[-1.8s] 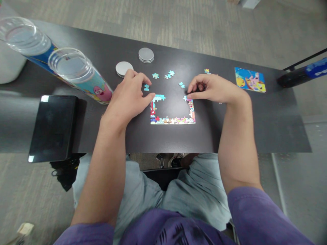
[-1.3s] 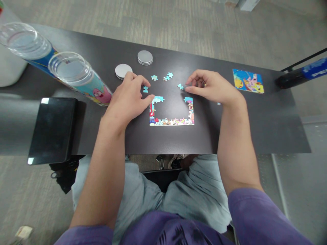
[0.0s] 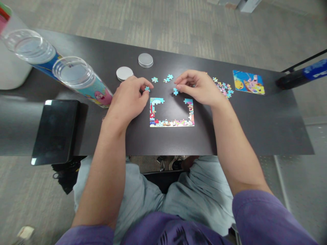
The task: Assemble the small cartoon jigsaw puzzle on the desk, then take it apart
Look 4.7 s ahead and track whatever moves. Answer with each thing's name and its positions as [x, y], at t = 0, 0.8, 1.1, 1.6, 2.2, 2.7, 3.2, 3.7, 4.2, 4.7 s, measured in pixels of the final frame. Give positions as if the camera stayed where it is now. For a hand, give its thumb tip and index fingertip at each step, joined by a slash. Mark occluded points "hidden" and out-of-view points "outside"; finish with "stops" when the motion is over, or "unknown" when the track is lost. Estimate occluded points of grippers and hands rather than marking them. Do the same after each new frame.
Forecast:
light blue jigsaw edge piece: [167, 80] [167, 80] [167, 80] [167, 80] [167, 87] [170, 90] [168, 99] [164, 100] stops
light blue jigsaw edge piece: [170, 77] [170, 77] [170, 77] [170, 77] [170, 77] [170, 77] [170, 77] [170, 77] [170, 77] [170, 85]
light blue jigsaw edge piece: [175, 91] [182, 106] [182, 106] [178, 91] stops
left hand: [146, 95]/[152, 91] [146, 89]/[152, 87] [145, 88]/[148, 85] [145, 89]/[149, 86] [144, 90]/[150, 88] [147, 93]/[150, 88] [151, 98]/[149, 84] [152, 101]/[149, 86] [152, 100]/[149, 86] [151, 96]/[150, 87]
right hand: [168, 90]/[176, 85] [165, 96]/[172, 90] [175, 107]/[182, 99] [173, 94]/[176, 90] [163, 91]/[166, 85] [168, 95]/[169, 89] [167, 104]/[169, 98] [163, 105]/[168, 100] [170, 84]/[173, 81] [166, 89]/[168, 82]

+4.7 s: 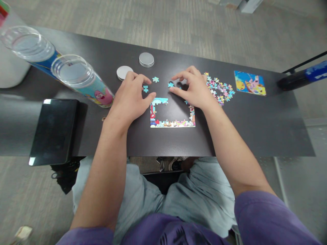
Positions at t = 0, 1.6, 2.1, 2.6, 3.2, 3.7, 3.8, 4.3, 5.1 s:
light blue jigsaw edge piece: [171, 85] [172, 101] [172, 101] [172, 101] [175, 101] stops
light blue jigsaw edge piece: [180, 89] [180, 89] [180, 90] [180, 92] [180, 90] [180, 97] [180, 100] [180, 102] [183, 89]
left hand: [152, 96]/[150, 87] [151, 96]/[151, 87] [160, 95]/[164, 94] [157, 92]/[162, 91] [172, 111]/[177, 108] [169, 102]/[173, 99] [171, 103]/[176, 99] [172, 103]/[176, 101] [153, 84]/[156, 75]
right hand: [167, 89]/[169, 82] [185, 80]/[185, 82] [180, 95]/[180, 90] [177, 98]/[182, 92] [174, 93]/[180, 88] [177, 99]/[182, 91] [177, 101]/[181, 93] [177, 104]/[181, 96] [181, 94]/[185, 90]

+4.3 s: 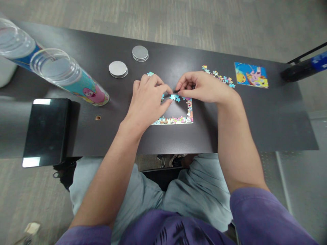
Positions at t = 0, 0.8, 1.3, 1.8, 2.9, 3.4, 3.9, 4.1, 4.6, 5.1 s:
turquoise jigsaw edge piece: [150, 73] [150, 73] [150, 73] hidden [164, 97] stops
light blue jigsaw edge piece: [173, 97] [172, 96] [173, 86] [175, 84] hidden [174, 83] stops
light blue jigsaw edge piece: [177, 98] [180, 84] [180, 84] [180, 84] hidden hidden hidden [174, 96] [170, 98] [171, 98]
left hand: [169, 99]/[173, 97] [148, 79]/[150, 70] [151, 83]/[151, 74] [165, 89]/[168, 87] [156, 98]/[157, 98] [158, 95]/[162, 94] [160, 96]/[166, 95] stops
right hand: [174, 100]/[178, 92] [178, 89]/[182, 85] [169, 90]/[172, 87] [168, 89]/[168, 84] [164, 99]/[167, 96] [175, 85]/[177, 84] unknown

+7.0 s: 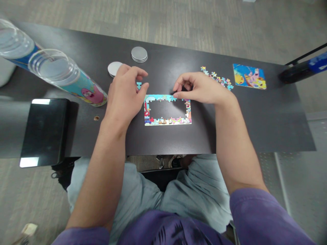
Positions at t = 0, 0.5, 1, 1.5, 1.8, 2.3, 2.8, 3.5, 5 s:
light blue jigsaw edge piece: [139, 85] [139, 85] [139, 89] [141, 88] [150, 85] [168, 87] [180, 93] [180, 98] [180, 98]
left hand: [147, 85]/[149, 79] [142, 90]/[141, 84] [138, 93]/[137, 86] [140, 93]/[138, 91] [148, 90]/[146, 84] [165, 92]/[164, 84] [154, 98]/[157, 95] [156, 99]/[159, 98] [157, 99]/[159, 97]
right hand: [166, 102]/[175, 94] [166, 101]/[175, 95] [166, 96]/[175, 91] [166, 94]/[175, 89] [162, 92]/[171, 87] [160, 93]/[171, 89] [173, 94]/[184, 93] [173, 99]/[185, 97] [179, 99]/[181, 97]

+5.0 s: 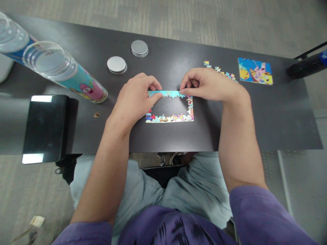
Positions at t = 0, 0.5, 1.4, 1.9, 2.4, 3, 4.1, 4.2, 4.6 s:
purple and blue jigsaw piece: hidden hidden hidden hidden hidden hidden [211, 96] [198, 89] [170, 90]
left hand: [158, 96]/[160, 93] [159, 96]/[160, 93] [149, 93]/[154, 91] [147, 94]/[152, 92] [149, 94]/[153, 93] [155, 92]/[150, 93] [158, 91]/[152, 87] [157, 91]/[154, 85] [157, 89]/[157, 85]
right hand: [181, 95]/[183, 94] [179, 95]/[183, 93] [183, 88]/[191, 84] [179, 98]/[189, 90] [181, 92]/[192, 87] [220, 86]/[227, 83] [203, 101]/[216, 95] [189, 97]/[197, 88] [165, 92]/[173, 89]

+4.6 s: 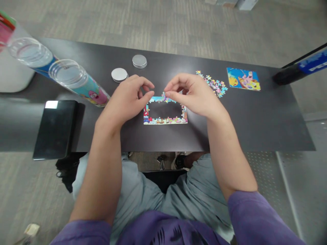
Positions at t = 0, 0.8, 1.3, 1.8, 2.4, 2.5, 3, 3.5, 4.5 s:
purple and blue jigsaw piece: [164, 95] [158, 96] [158, 93] [159, 94] [160, 95] [160, 94] [161, 91] [173, 98] [169, 96]
left hand: [154, 95]/[154, 91] [154, 103]/[157, 96] [155, 101]/[156, 95] [164, 100]/[161, 96] [163, 100]/[155, 95] [159, 99]/[158, 94] [167, 91]/[158, 91] [172, 98]/[169, 96] [182, 129]/[174, 96]
right hand: [160, 97]/[167, 95] [150, 100]/[162, 91] [153, 97]/[163, 86] [153, 102]/[162, 85] [154, 96]/[167, 84] [155, 95]/[167, 84] [177, 88]/[172, 92] [172, 111]/[181, 105] [168, 99]/[177, 99]

